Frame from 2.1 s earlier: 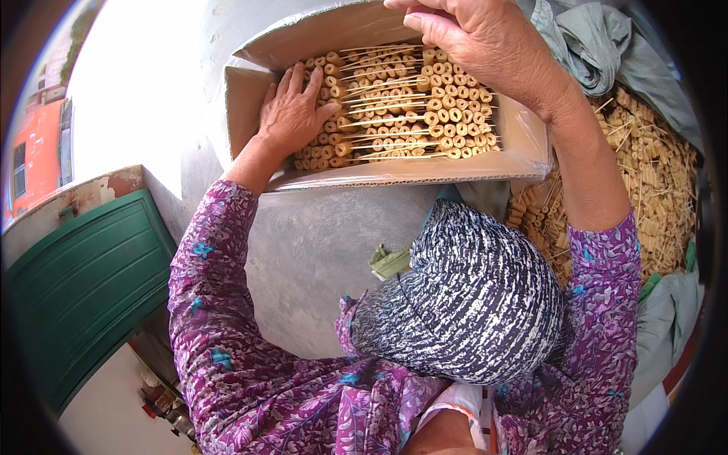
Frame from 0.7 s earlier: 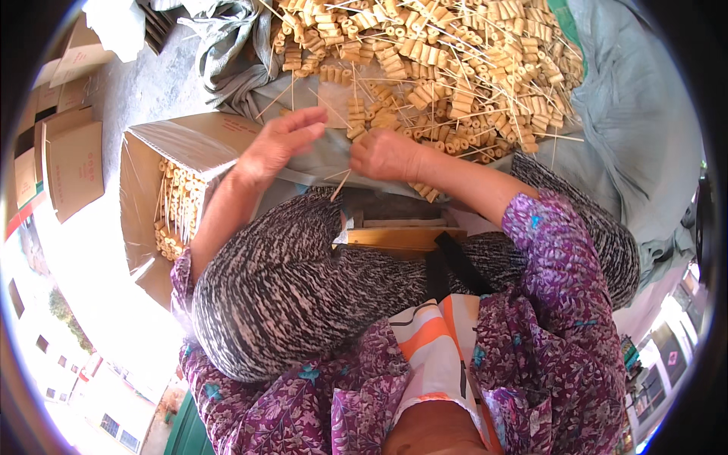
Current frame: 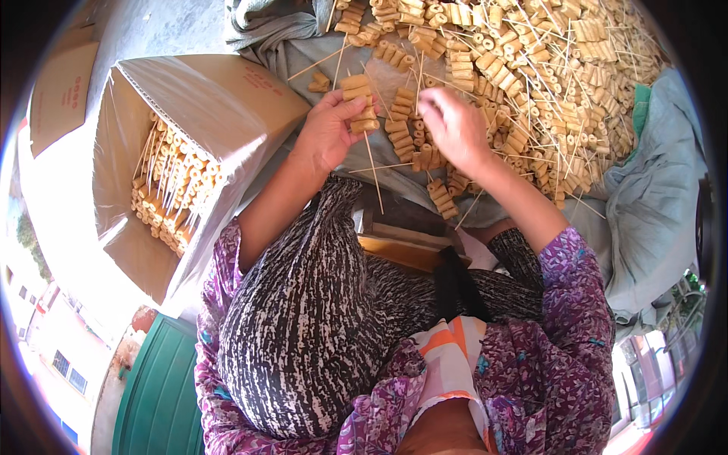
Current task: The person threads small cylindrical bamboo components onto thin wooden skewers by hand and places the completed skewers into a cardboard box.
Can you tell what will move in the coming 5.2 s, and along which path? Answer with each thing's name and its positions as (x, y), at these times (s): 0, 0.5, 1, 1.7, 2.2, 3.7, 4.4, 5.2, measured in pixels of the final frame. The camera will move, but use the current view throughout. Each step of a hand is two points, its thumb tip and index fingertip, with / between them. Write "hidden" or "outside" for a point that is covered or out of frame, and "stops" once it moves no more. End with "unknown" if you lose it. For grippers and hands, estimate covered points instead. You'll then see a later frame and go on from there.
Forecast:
bunch of skewers with tan tubes: (359, 105) (370, 114) (362, 116) (365, 118) (379, 120) (354, 116) (352, 119) (359, 116)
left hand: (363, 99)/(363, 93) (363, 102)/(374, 97) (337, 91)/(366, 94) (355, 97)/(368, 91) (356, 89)/(388, 95) (327, 93)/(365, 91) (331, 95)/(363, 94) (339, 96)/(362, 92)
right hand: (418, 112)/(421, 105) (419, 125)/(416, 131) (382, 178)/(386, 185) (442, 114)/(437, 110) (392, 189)/(390, 181) (425, 73)/(412, 60) (436, 105)/(435, 98) (381, 109)/(373, 94)

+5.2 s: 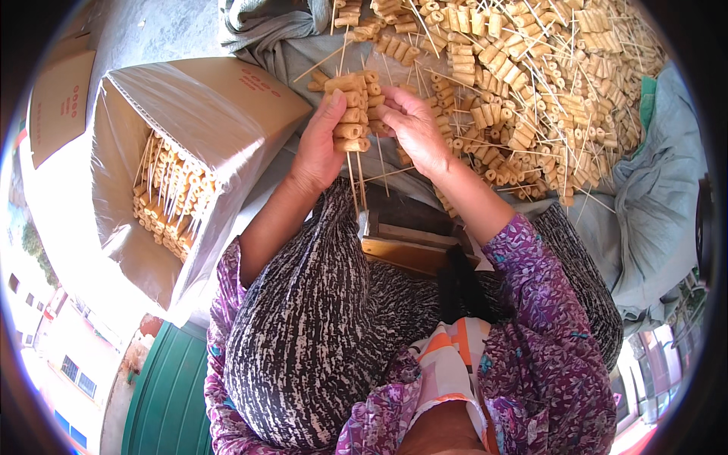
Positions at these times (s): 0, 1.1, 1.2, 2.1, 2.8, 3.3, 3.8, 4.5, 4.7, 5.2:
left hand: (333, 91)/(358, 87) (334, 95)/(355, 96) (333, 95)/(355, 95) (321, 87)/(354, 80) (324, 89)/(360, 83) (325, 91)/(359, 86) (330, 102)/(354, 100) (319, 95)/(347, 91) (322, 98)/(353, 93) (357, 100)/(375, 91)
right hand: (378, 105)/(369, 90) (409, 135)/(403, 128) (409, 142)/(401, 133) (414, 91)/(424, 94) (387, 112)/(379, 103) (373, 111)/(378, 108) (377, 119)/(386, 131) (368, 129)/(381, 136) (367, 130)/(380, 134) (390, 117)/(395, 124)

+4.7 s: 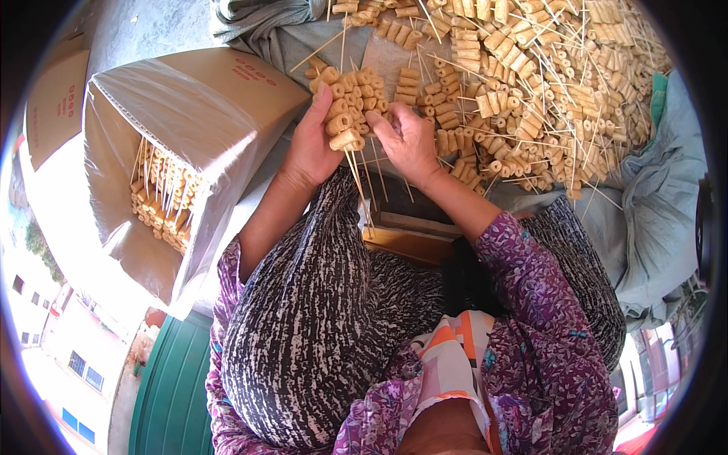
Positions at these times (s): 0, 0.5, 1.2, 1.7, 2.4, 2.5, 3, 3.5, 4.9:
bunch of skewers with tan tubes: (349, 105) (360, 106) (70, 300) (171, 229) (179, 223) (180, 228) (183, 230) (180, 208) (180, 208)
left hand: (319, 85)/(353, 79) (356, 87)/(375, 77) unknown
right hand: (368, 117)/(382, 122) (392, 104)/(397, 111) (440, 23)/(427, 22) (413, 70)/(409, 65) (411, 84)/(409, 79) (407, 87)/(405, 81) (407, 91)/(402, 84) (418, 84)/(418, 82) (417, 109)/(414, 111)

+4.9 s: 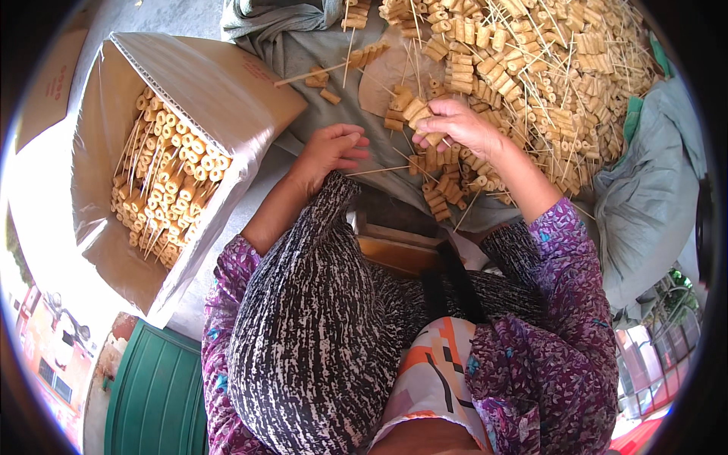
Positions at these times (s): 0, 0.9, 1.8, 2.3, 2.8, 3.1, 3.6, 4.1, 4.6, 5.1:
bunch of skewers with tan tubes: (419, 117) (370, 90) (338, 75) (356, 80) (406, 104) (396, 107) (341, 93) (359, 74) (345, 89) (343, 92)
left hand: (359, 134)/(364, 132) (374, 106)/(375, 93) (342, 78)/(340, 69) (358, 84)/(356, 66) (412, 137)/(398, 82) (403, 142)/(388, 83) (340, 95)/(326, 57) (333, 74)/(361, 73) (323, 65)/(359, 63) (317, 71)/(354, 68)
right hand: (420, 123)/(415, 126) (401, 64)/(381, 45) (390, 127)/(387, 129) (370, 133)/(372, 139) (362, 93)/(355, 91) (307, 86)/(309, 72) (377, 70)/(372, 71) (364, 98)/(350, 91) (394, 91)/(377, 88) (400, 115)/(383, 105)

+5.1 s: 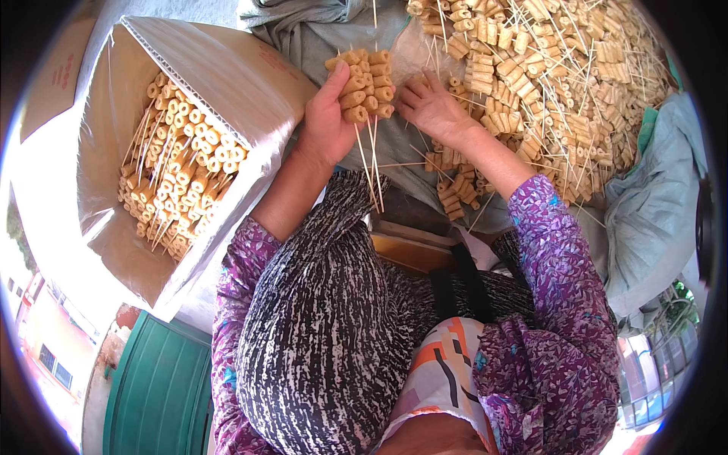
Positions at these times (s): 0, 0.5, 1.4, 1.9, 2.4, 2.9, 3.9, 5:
bunch of skewers with tan tubes: (364, 85) (356, 81) (362, 89) (357, 90) (361, 91) (365, 89) (373, 89) (22, 231)
left hand: (338, 63)/(375, 62) (328, 61)/(364, 55) (346, 69)/(374, 64) (336, 69)/(369, 66) (327, 68)/(373, 65) (325, 67)/(372, 61) (354, 80)/(382, 70) unknown
right hand: (418, 111)/(401, 100) (444, 45)/(440, 6) (382, 75)/(385, 68) (445, 129)/(437, 128) (423, 79)/(418, 68) (414, 79)/(414, 41) (405, 85)/(390, 73) (336, 165)/(317, 144)

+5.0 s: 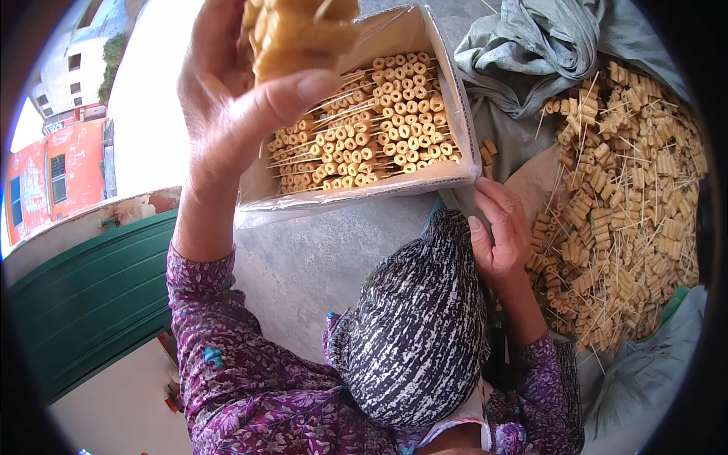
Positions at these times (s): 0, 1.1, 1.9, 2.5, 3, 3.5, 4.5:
bunch of skewers with tan tubes: (298, 36) (342, 99) (346, 99) (344, 98) (347, 98) (347, 99) (352, 100)
left hand: (308, 66)/outside (350, 117)/(338, 68) (347, 112)/(341, 72) (348, 111)/(340, 71) (345, 109)/(340, 70) (341, 109)/(336, 71) (340, 91)/(342, 67)
right hand: (478, 212)/(480, 191) (473, 219)/(463, 206) (410, 109)/(395, 105) (412, 124)/(395, 125) (400, 113)/(401, 111) (406, 112)/(391, 108) (421, 106)/(400, 98)

